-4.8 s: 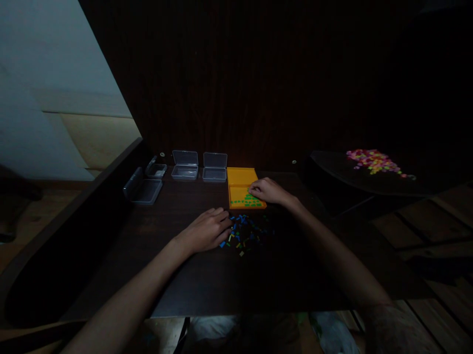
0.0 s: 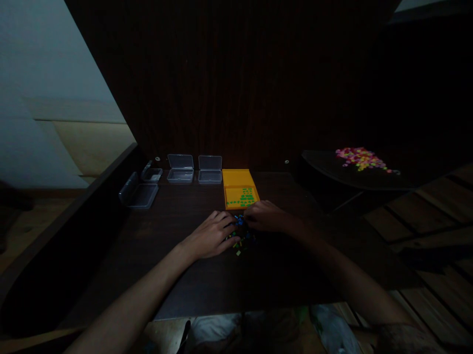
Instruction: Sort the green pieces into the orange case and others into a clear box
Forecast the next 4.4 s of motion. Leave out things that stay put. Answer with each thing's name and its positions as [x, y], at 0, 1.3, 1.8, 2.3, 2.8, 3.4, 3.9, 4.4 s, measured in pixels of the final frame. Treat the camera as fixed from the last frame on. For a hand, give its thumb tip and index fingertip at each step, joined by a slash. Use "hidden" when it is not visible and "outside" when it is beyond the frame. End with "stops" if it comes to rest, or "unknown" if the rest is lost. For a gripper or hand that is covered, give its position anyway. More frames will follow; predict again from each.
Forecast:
small green piece: [245, 216] [241, 193] [242, 193] [243, 194] [243, 193] hidden hidden hidden
right hand: [248, 223]/[247, 223] [247, 191]/[239, 194] [248, 192]/[241, 195] [250, 196]/[242, 196] [251, 194]/[241, 192] [244, 216]/[239, 218] stops

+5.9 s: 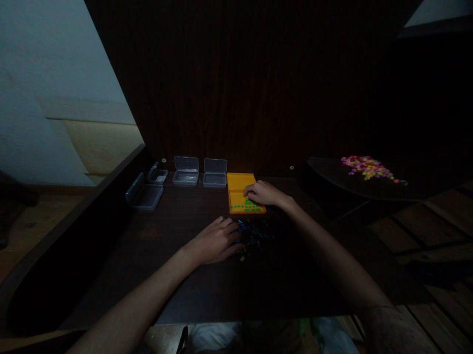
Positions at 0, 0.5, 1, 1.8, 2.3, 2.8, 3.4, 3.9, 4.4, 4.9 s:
small green piece: hidden hidden hidden hidden hidden [257, 230] [244, 195] [243, 195] hidden hidden
left hand: [243, 247]/[240, 241] [243, 246]/[244, 238] [236, 234]/[240, 222] [234, 239]/[239, 226] [234, 237]/[238, 225] [233, 231]/[236, 221] [234, 232]/[236, 222] [235, 233]/[236, 223] [235, 234]/[237, 226] [235, 234]/[237, 227]
right hand: [250, 194]/[244, 196] [258, 221]/[251, 223] [260, 234]/[254, 232] [260, 235]/[258, 236] [260, 236]/[256, 234] [260, 235]/[258, 233] [247, 196]/[244, 198] [245, 194]/[242, 197] [264, 215]/[261, 217] [257, 245]/[252, 243]

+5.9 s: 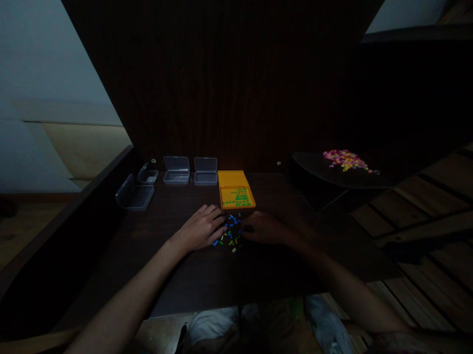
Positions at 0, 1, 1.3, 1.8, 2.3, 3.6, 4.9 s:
small green piece: [242, 231] [248, 191] [248, 191] [249, 191] [249, 194] hidden hidden
right hand: [243, 234]/[244, 237] [247, 190]/[250, 191] [247, 192]/[249, 190] [250, 193]/[248, 192] [251, 195]/[247, 196] [252, 199]/[251, 202] [253, 200]/[251, 204]

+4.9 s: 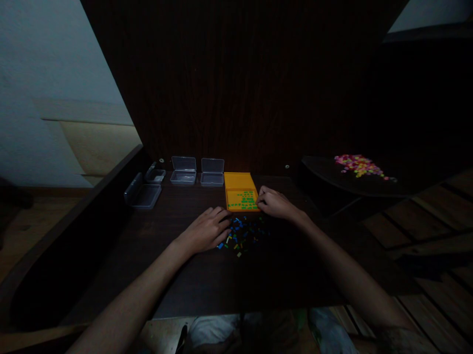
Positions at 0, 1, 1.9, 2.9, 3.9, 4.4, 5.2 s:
left hand: [231, 232]/[231, 226] [232, 248]/[240, 247] [239, 249]/[242, 248] [234, 250]/[237, 252] [232, 251]/[235, 252] [233, 251]/[235, 252] [226, 214]/[231, 216]
right hand: [259, 203]/[257, 207] [253, 253]/[246, 253] [252, 251]/[248, 252] [250, 253]/[240, 244] [252, 254]/[249, 253] [257, 260]/[253, 260] [263, 252]/[261, 252]

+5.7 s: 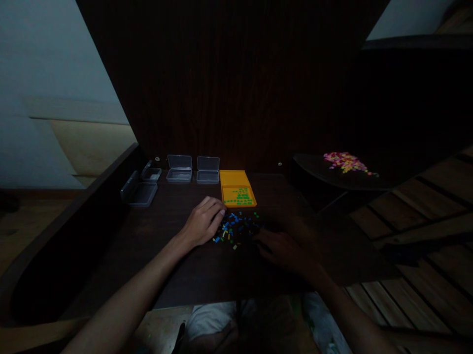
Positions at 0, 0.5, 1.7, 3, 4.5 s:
small green piece: [256, 214] [256, 214] [256, 214] [255, 204] [246, 198]
right hand: [260, 247]/[252, 243] [261, 245]/[255, 245] [260, 228]/[258, 229] [257, 204]/[257, 206] [247, 199]/[245, 201]

